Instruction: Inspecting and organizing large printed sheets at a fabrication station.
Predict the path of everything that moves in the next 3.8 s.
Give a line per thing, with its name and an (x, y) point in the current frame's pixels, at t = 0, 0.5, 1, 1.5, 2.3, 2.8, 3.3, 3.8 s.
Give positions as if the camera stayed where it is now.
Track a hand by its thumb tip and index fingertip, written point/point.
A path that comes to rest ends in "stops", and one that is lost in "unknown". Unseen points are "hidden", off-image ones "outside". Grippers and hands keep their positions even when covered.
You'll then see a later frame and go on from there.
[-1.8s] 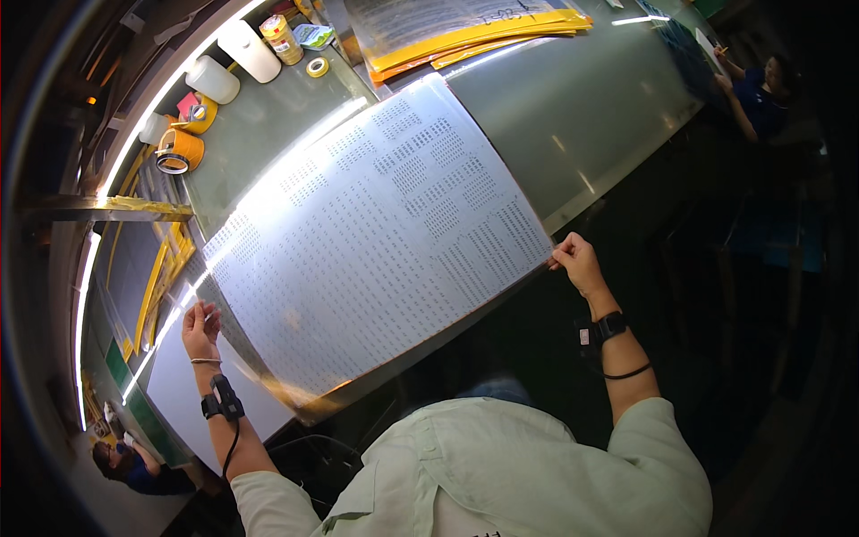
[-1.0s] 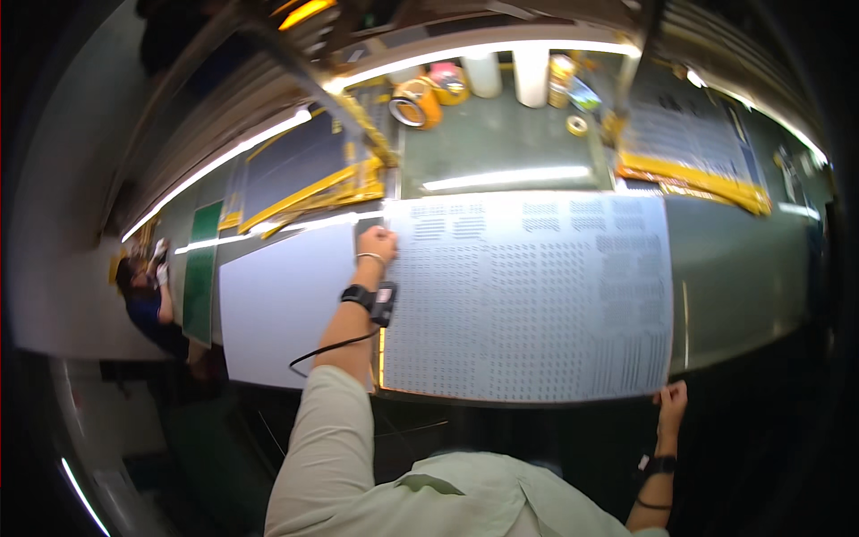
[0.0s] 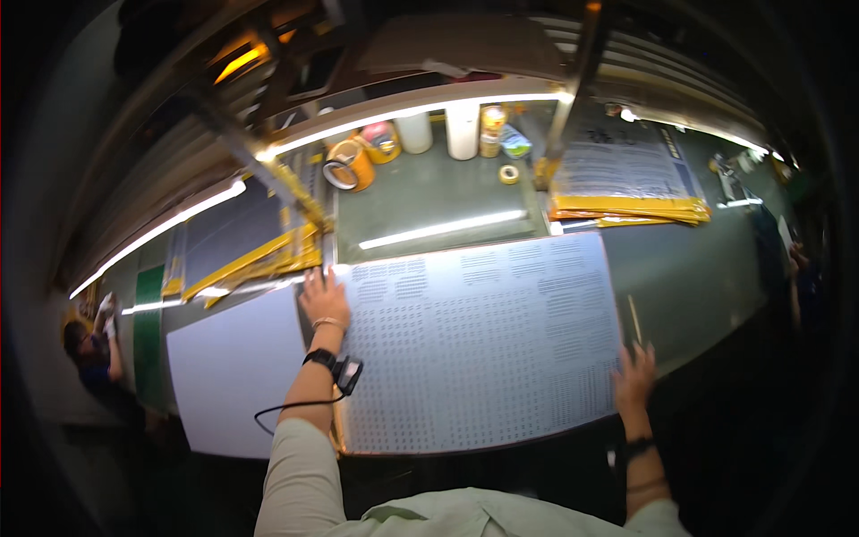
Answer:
large white copper-edged panel: (476, 346) (474, 346) (479, 335) (478, 334) (485, 256) (509, 328) (495, 334) (495, 334)
large white copper-edged panel: (235, 376) (235, 376) (235, 376) (235, 376) (235, 376) (235, 376) (240, 399) hidden
right hand: (619, 375)/(629, 347) (598, 252)/(605, 233) (611, 358)/(618, 333) (544, 426)/(544, 401) (696, 205)/(683, 178) (522, 279)/(515, 238) (356, 320)/(368, 324) (265, 426)/(237, 435)

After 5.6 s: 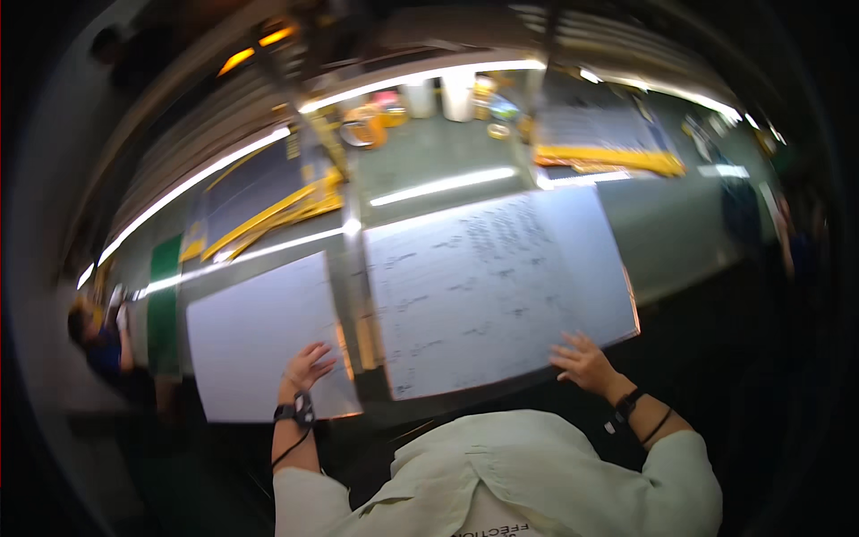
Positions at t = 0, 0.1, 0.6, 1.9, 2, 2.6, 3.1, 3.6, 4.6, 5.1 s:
large white copper-edged panel: (503, 289) (503, 289) (490, 290) (491, 291) (490, 291) (509, 309) (507, 310) (497, 315) (503, 318) (500, 307)
clear film with sparse printed markings: (470, 295) (484, 292) (501, 285) (522, 283) (519, 282) (510, 299) (505, 299) (511, 292) (520, 289) (519, 290)
left hand: (321, 344)/(324, 339) (325, 352)/(325, 345) (337, 274)/(341, 279) (342, 257)/(345, 255) (345, 255)/(348, 257) (381, 255)/(373, 249) (380, 261)/(383, 240) (394, 256)/(378, 239) (394, 251)/(379, 233) (389, 273)/(367, 257)
right hand: (570, 368)/(563, 357) (600, 360)/(614, 343) (628, 347)/(628, 348) (635, 338)/(639, 340) (636, 336)/(639, 338) (652, 346)/(653, 347) (652, 345)/(653, 345) (630, 274)/(625, 258) (611, 210)/(607, 196) (646, 348)/(644, 349)

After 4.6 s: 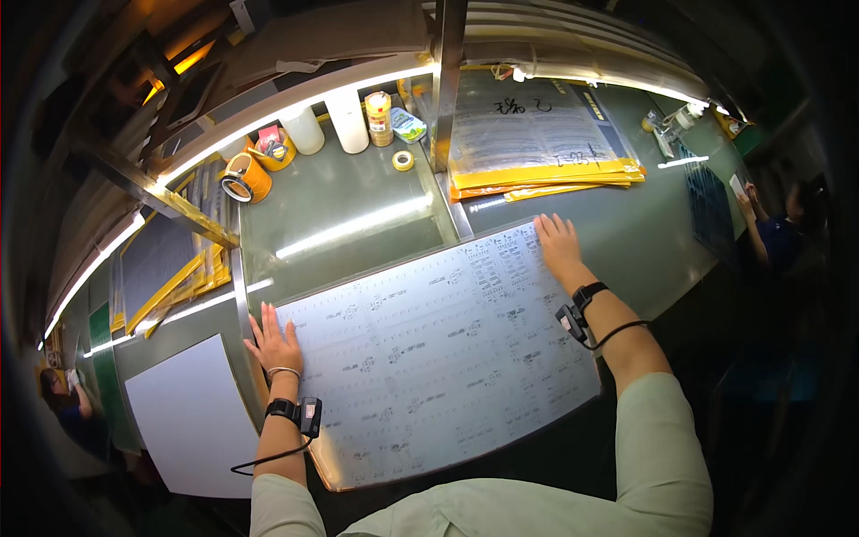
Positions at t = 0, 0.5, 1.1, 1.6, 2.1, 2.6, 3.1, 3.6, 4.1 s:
large white copper-edged panel: (436, 356) (435, 355) (417, 355) (414, 363) (417, 381) (184, 37) hidden hidden hidden
clear film with sparse printed markings: (436, 356) (435, 355) (417, 355) (414, 363) (417, 381) (184, 37) hidden hidden hidden
large white copper-edged panel: (191, 419) (191, 419) (191, 419) (191, 419) (191, 419) (191, 419) (193, 442) outside outside
left hand: (289, 325)/(270, 306) (289, 350)/(263, 335) (332, 474)/(344, 478) (326, 476)/(336, 475) (309, 469)/(316, 470) (100, 453)/(96, 435) (233, 474)/(234, 465) outside outside
right hand: (546, 237)/(540, 219) (599, 388)/(597, 387) (607, 372)/(603, 376) (599, 384)/(603, 391) (626, 360)/(612, 337) (494, 175)/(484, 138) (54, 235)/(59, 243) (287, 354)/(261, 341) (328, 372)/(296, 370)

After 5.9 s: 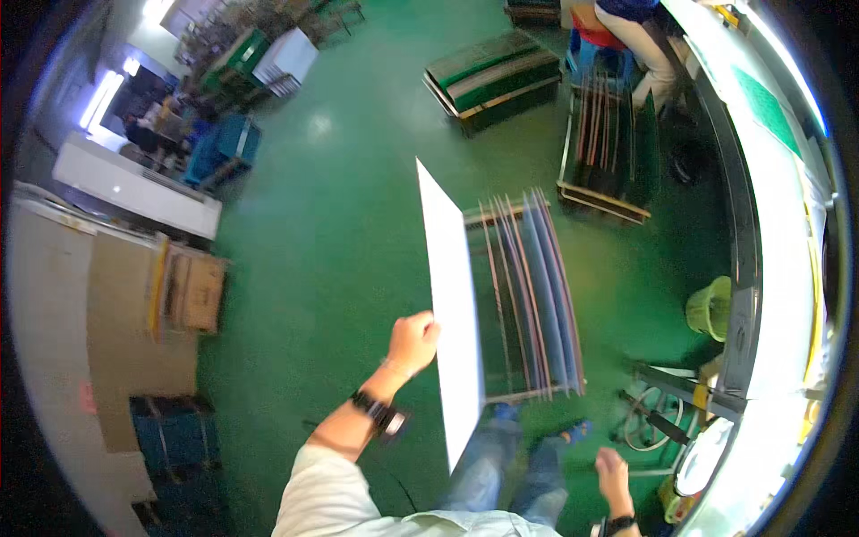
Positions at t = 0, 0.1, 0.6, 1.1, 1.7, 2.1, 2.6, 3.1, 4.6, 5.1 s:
large white copper-edged panel: (454, 309) (432, 320) (448, 293) (774, 374) (738, 490) (740, 481) stops
left hand: (440, 323)/(434, 329) (394, 353)/(382, 363) (305, 350)/(309, 351) (688, 300)/(686, 308) (675, 501)/(660, 508) (710, 372)/(690, 378) (722, 412)/(709, 416) (510, 368)/(500, 362) (576, 338)/(573, 339) (564, 348)/(561, 354)
right hand: (600, 463)/(602, 453) (585, 410)/(589, 397) (593, 367)/(567, 352) (742, 511)/(746, 496) unknown

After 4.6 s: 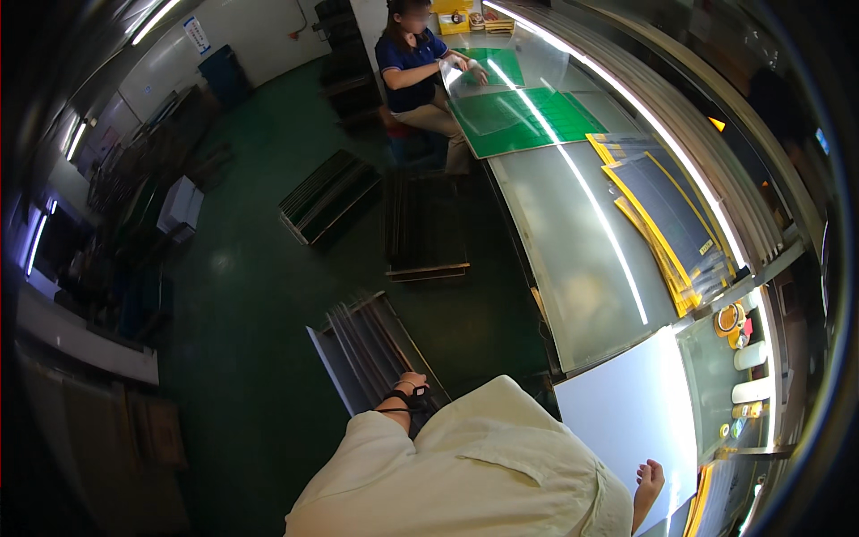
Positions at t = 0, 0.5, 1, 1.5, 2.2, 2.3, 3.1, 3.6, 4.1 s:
left hand: (425, 380)/(425, 382) (421, 391)/(424, 396) (421, 379)/(422, 384) (424, 382)/(420, 385) (432, 382)/(427, 384) (432, 385)/(429, 385) (430, 384)/(426, 386) (426, 376)/(424, 378) (447, 350)/(450, 353)
right hand: (648, 468)/(647, 462) (649, 455)/(649, 449) (636, 458)/(638, 451) (624, 462)/(627, 455) (617, 462)/(620, 455) (616, 460)/(620, 453) (611, 457)/(615, 450) (607, 457)/(610, 451) (615, 445)/(618, 438)

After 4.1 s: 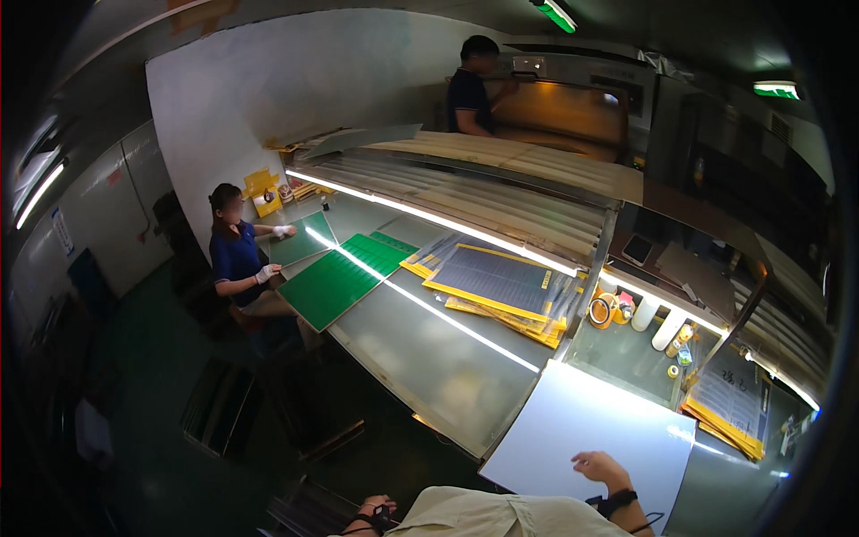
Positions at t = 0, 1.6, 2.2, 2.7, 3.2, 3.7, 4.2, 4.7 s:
large white copper-edged panel: hidden (449, 359) (399, 389) (414, 389) (385, 345) (414, 385) (408, 380) (410, 375)
clear film with sparse printed markings: hidden hidden hidden hidden hidden (414, 385) (408, 380) (411, 302)
left hand: (385, 497)/(391, 498) (401, 392)/(409, 385) (374, 432)/(382, 430) (342, 423)/(365, 414) (320, 344)/(345, 335) (389, 422)/(401, 417) (370, 430)/(400, 414) (403, 424)/(402, 431)
right hand: (576, 467)/(575, 461) (574, 377)/(551, 367) (423, 477)/(424, 458) (409, 470)/(410, 461) (465, 400)/(457, 388) (519, 393)/(528, 395) (434, 454)/(433, 439) (475, 281)/(470, 281)

